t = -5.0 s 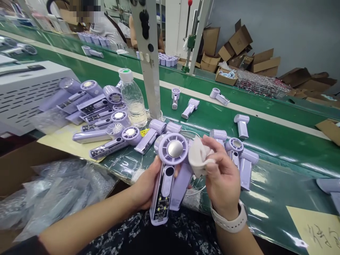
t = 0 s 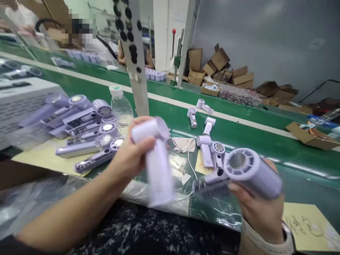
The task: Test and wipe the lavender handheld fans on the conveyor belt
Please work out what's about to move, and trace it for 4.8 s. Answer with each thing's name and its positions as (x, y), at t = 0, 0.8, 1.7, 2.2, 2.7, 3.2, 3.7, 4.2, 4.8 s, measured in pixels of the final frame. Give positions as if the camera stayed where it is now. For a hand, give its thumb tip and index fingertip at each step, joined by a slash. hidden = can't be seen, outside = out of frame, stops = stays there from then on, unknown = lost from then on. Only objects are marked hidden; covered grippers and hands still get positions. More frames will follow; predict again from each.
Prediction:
lavender handheld fan: (156, 156) (125, 187) (143, 185) (150, 185) (154, 175) (168, 183) (180, 172) (170, 174) (172, 166)
lavender handheld fan: (242, 177) (158, 169) (161, 185) (165, 188) (169, 165) (174, 160) (175, 154) (164, 152) (165, 149)
white wiping cloth: (184, 145) (184, 145) (181, 158) (180, 166) (193, 162) (188, 176) (190, 174) (209, 144) (191, 150)
left hand: (158, 153)/(145, 127) (117, 163)/(139, 185) (141, 163)/(160, 176) (153, 162)/(166, 178) (165, 174)/(169, 173) (185, 185)/(185, 168) (183, 190)/(184, 163) (170, 190)/(172, 165) (180, 183)/(176, 157)
right hand: (238, 185)/(249, 161) (160, 160)/(166, 150) (167, 166)/(163, 145) (175, 176)/(173, 150) (191, 163)/(193, 152) (189, 169)/(192, 169) (191, 165)/(181, 159) (201, 132)/(201, 129) (189, 164)/(188, 165)

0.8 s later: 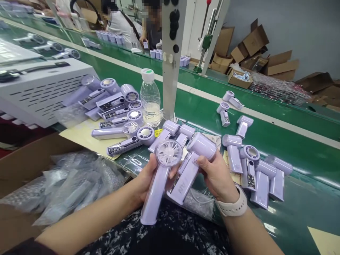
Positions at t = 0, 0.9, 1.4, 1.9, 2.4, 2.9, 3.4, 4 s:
lavender handheld fan: (160, 177) (178, 179) (181, 178) (186, 169) (197, 178) (211, 170) (200, 169) (204, 162)
lavender handheld fan: (191, 163) (193, 181) (197, 184) (204, 161) (205, 155) (207, 149) (195, 145) (198, 141)
white wiping cloth: (214, 142) (210, 154) (208, 162) (219, 159) (219, 175) (225, 176) (247, 143) (218, 145)
left hand: (154, 152)/(172, 177) (179, 156)/(192, 170) (184, 154)/(199, 174) (204, 173)/(200, 168) (219, 186)/(217, 166) (214, 190)/(217, 160) (200, 187)/(202, 160) (216, 184)/(207, 152)
right hand: (198, 156)/(197, 143) (197, 160)/(195, 137) (206, 172)/(203, 143) (221, 161)/(222, 148) (229, 171)/(232, 171) (239, 170)/(222, 159) (248, 130)/(244, 125) (221, 162)/(217, 162)

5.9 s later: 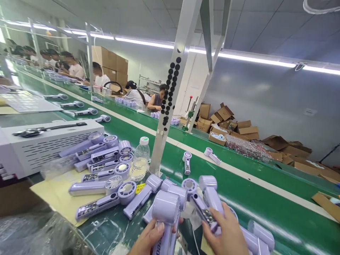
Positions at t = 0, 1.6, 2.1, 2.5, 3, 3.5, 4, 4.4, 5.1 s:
lavender handheld fan: (166, 220) (175, 228) (170, 237) (165, 245) outside (159, 252) (111, 171) (123, 156) (118, 158)
lavender handheld fan: (198, 202) (161, 204) stops
lavender handheld fan: (211, 195) (189, 212) stops
lavender handheld fan: (187, 162) (187, 162) (187, 162) (187, 162) (187, 162) (187, 162) (187, 162) (187, 162) (218, 174)
left hand: (165, 220)/(173, 221) (175, 236)/(181, 218) (92, 177)/(101, 176) (76, 190)/(82, 191) (138, 215)/(131, 218) (157, 230)/(155, 214) (119, 166)/(124, 151) (124, 156)/(125, 146) (121, 162)/(120, 151)

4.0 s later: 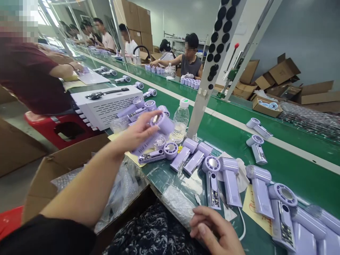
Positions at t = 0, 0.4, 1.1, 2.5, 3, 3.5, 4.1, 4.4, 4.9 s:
lavender handheld fan: (157, 130) (158, 118) (155, 119) stops
lavender handheld fan: (212, 179) (212, 179) (212, 179) (222, 185) (225, 193) (208, 168) (223, 164) (214, 163) (218, 168)
lavender handheld fan: (257, 148) (257, 148) (271, 150) (201, 188) (200, 188) (188, 170) (205, 168) (194, 163) (198, 177)
white charging cable: (243, 232) (243, 232) (243, 232) (243, 232) (243, 232) (244, 225) (245, 219) (243, 224) (244, 224)
left hand: (162, 126)/(163, 113) (163, 119)/(162, 110) (162, 124)/(159, 113) (199, 181)/(212, 197) (196, 177)/(210, 191) (177, 159)/(198, 172) (195, 163)/(214, 176) (184, 154)/(206, 171) (184, 173)/(207, 184)
right hand: (200, 224)/(191, 212) (238, 209)/(230, 202) (267, 148)/(265, 152) unknown

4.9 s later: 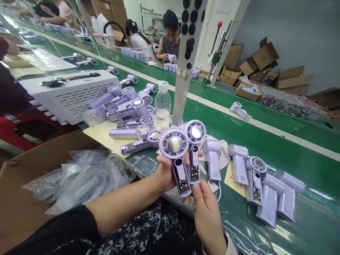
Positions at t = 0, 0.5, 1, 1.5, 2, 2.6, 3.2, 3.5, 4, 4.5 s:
lavender handheld fan: (194, 147) (218, 158) (228, 175) (222, 175) (218, 180) (218, 179) (211, 177) (212, 175) (212, 179) (213, 173)
lavender handheld fan: (177, 159) (189, 161) (199, 163) (197, 161) (195, 162) (195, 160) (195, 153) (198, 154) (195, 153) (193, 151)
white charging cable: (219, 193) (198, 203) stops
right hand: (196, 182)/(190, 197) (204, 177)/(209, 163) (224, 185)/(220, 175) (220, 187)/(216, 177) (220, 186)/(215, 180) (222, 186)/(216, 175) (210, 188)/(215, 170) (210, 188)/(217, 170) (212, 188)/(210, 174) (210, 187)/(222, 173)

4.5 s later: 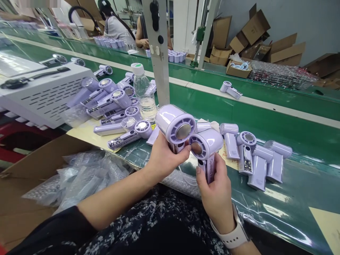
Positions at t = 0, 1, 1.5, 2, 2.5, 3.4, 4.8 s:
lavender handheld fan: (206, 154) (206, 152) (204, 153) (201, 155) (205, 158) (214, 166) (216, 167)
lavender handheld fan: (177, 134) (176, 130) (177, 129) (171, 131) (111, 123) (181, 150) (180, 156)
right hand: (199, 166)/(211, 152) (199, 164)/(210, 152) (198, 165)/(209, 150) (198, 165)/(203, 152) (208, 160)/(196, 161) (225, 158)/(211, 157) (224, 159)/(211, 161)

